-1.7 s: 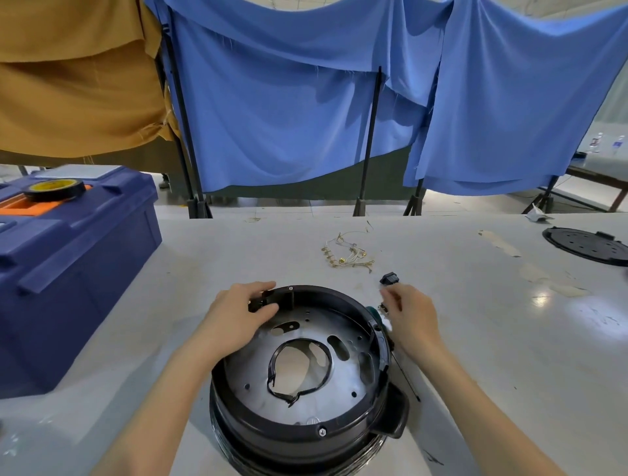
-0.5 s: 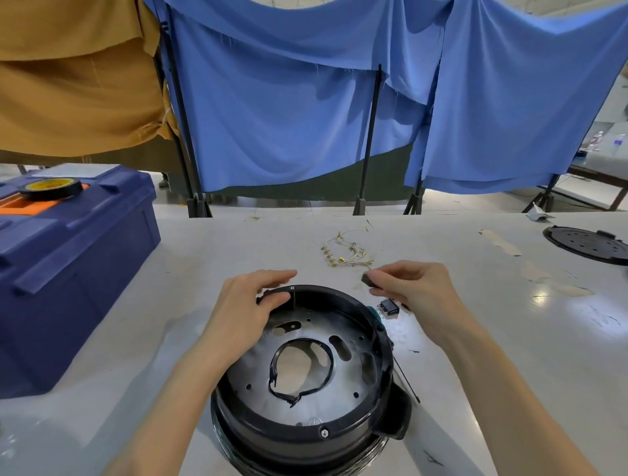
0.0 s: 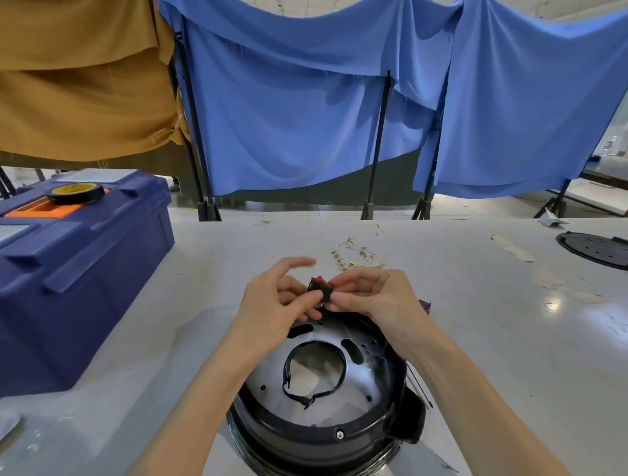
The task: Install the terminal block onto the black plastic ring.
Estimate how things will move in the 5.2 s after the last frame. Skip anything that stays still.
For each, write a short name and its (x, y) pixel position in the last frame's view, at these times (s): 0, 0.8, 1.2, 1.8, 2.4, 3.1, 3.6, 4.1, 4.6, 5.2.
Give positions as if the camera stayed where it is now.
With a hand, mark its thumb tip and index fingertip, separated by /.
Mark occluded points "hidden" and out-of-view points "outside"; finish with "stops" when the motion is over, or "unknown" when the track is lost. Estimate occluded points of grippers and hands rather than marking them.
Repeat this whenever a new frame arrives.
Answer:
small black and red rocker switch: (320, 289) (258, 292) (249, 300) (266, 299) (274, 308) (284, 310) stops
small black and red rocker switch: (399, 311) (399, 311) (399, 311) (399, 311) (399, 311) (399, 311) (399, 311) (396, 312) (393, 313) (290, 266)
left hand: (319, 293)/(320, 270) (252, 295)/(258, 284) (241, 305)/(252, 292) (261, 306)/(275, 291) (288, 316)/(283, 298) (261, 326)/(279, 302) (266, 324)/(282, 287) (295, 305)/(287, 286) (291, 284)/(291, 272) (285, 252)/(293, 256)
right hand: (332, 300)/(331, 286) (298, 309)/(291, 293) (297, 304)/(280, 292) (290, 295)/(283, 291) (293, 295)/(283, 294) (294, 294)/(283, 293) (295, 298)/(282, 289) (391, 307)/(397, 296) (401, 313)/(396, 307) (291, 268)/(292, 268)

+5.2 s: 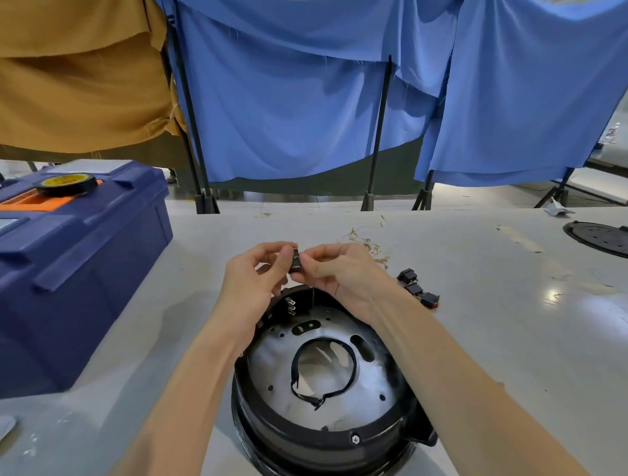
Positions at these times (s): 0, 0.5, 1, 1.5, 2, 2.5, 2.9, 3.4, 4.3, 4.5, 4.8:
small black and red rocker switch: (295, 261) (249, 284) (261, 298) (259, 302) (261, 302) (263, 303) (265, 301) (269, 311) hidden hidden hidden
left hand: (290, 247)/(298, 250) (252, 276)/(248, 266) (248, 300)/(266, 293) (251, 305)/(269, 299) (254, 304)/(269, 293) (256, 304)/(273, 297) (258, 305)/(270, 293) (279, 328)/(277, 298) (299, 304)/(294, 286) stops
right hand: (297, 264)/(298, 263) (278, 299)/(274, 280) (286, 306)/(274, 287) (286, 305)/(275, 288) (286, 305)/(273, 290) (278, 301)/(272, 292) (277, 299)/(273, 294) (279, 298)/(273, 293) (389, 274)/(400, 266) (393, 293)/(416, 288) (398, 301)/(414, 289)

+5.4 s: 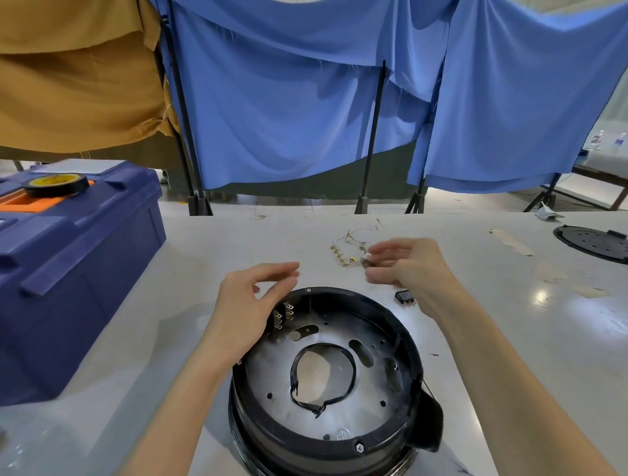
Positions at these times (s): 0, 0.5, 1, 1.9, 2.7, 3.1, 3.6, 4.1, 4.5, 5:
small black and red rocker switch: (368, 261) (286, 278) (247, 317) (249, 315) (250, 319) (256, 323) (269, 331) stops
small black and red rocker switch: (405, 297) (405, 297) (405, 297) (405, 297) (405, 297) (405, 297) (403, 296) (401, 295) (319, 269) (237, 321)
left hand: (293, 278)/(302, 265) (285, 273)/(287, 263) (247, 321)/(246, 313) (243, 322)/(254, 304) (266, 337)/(257, 322) (264, 336)/(262, 325) (285, 288)/(276, 290) (281, 295)/(287, 293) (296, 271)/(296, 259) (232, 318)/(236, 308)
right hand: (363, 277)/(368, 255) (294, 284)/(290, 260) (279, 320)/(272, 295) (261, 311)/(256, 303) (263, 312)/(260, 303) (265, 310)/(262, 302) (328, 259)/(321, 259) (406, 299)/(403, 290) (308, 292)/(314, 253) (260, 339)/(249, 303)

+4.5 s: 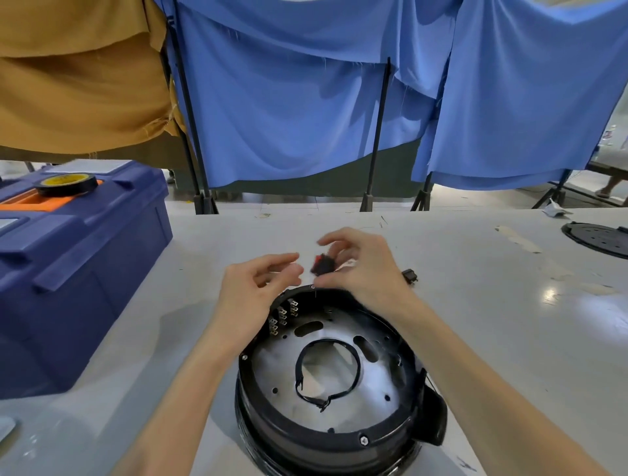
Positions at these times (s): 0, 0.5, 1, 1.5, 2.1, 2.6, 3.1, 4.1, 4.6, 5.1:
small black and red rocker switch: (323, 265) (239, 317) (234, 327) (237, 328) (239, 325) (239, 328) (242, 336) (260, 385) stops
left hand: (300, 267)/(300, 256) (238, 314)/(241, 303) (236, 327)/(239, 316) (243, 326)/(244, 316) (241, 322)/(243, 312) (245, 325)/(245, 314) (247, 328)/(253, 321) (262, 293)/(250, 332) (292, 295)/(272, 314) (292, 291)/(298, 292)
right hand: (312, 288)/(318, 249) (265, 334)/(254, 300) (261, 327)/(255, 304) (261, 309)/(256, 312) (260, 309)/(257, 310) (259, 319)/(257, 308) (263, 313)/(256, 310) (289, 278)/(276, 274) (347, 291)/(328, 285) (400, 278)/(396, 271)

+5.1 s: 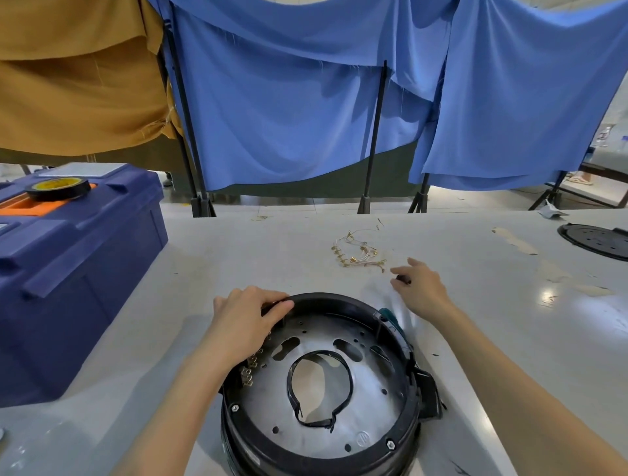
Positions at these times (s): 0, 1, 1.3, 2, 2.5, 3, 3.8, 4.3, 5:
round metal cooker base with black plastic ring: (320, 389) (310, 401) (309, 412) (309, 412) (309, 407) (310, 409) (313, 414) stops
black plastic terminal block socket: (403, 280) (401, 308) (387, 324) (386, 341) (402, 365) (411, 386) (423, 383) (408, 347) (404, 379)
left hand: (287, 295)/(293, 296) (279, 302)/(281, 288) (371, 327)/(369, 299) (384, 325)/(375, 326) (395, 362)/(391, 347) (406, 383)/(394, 368) (412, 376)/(401, 366) (418, 351)/(409, 325) (407, 362)/(397, 366)
right hand: (397, 281)/(393, 274) (393, 299)/(392, 305) (388, 326)/(385, 316) (382, 353)/(401, 335) (383, 322)/(377, 323) (383, 325)/(371, 320) (382, 324)/(371, 320) (417, 314)/(413, 340) (411, 342)/(391, 335)

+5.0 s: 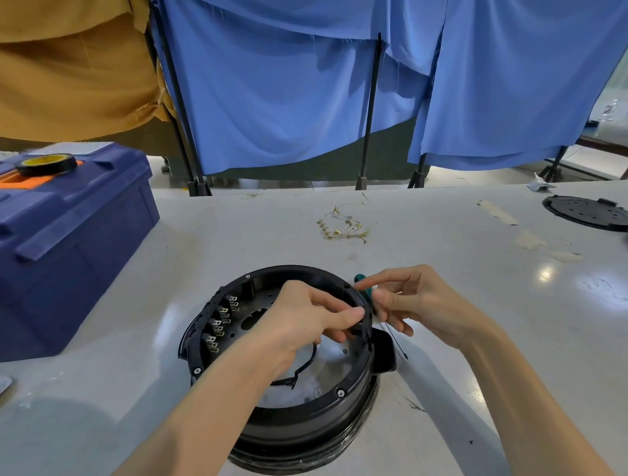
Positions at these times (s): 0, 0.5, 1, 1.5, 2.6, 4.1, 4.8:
left hand: (366, 312)/(357, 316) (369, 315)/(361, 317) (366, 314)/(359, 316) (369, 317)/(356, 324) (348, 330)/(360, 322) (263, 280)/(265, 262) (252, 279)/(262, 272)
right hand: (370, 295)/(355, 290) (363, 293)/(345, 298) (361, 304)/(346, 299) (362, 309)/(345, 299) (361, 324)/(347, 305) (365, 309)/(347, 281) (360, 314)/(343, 286)

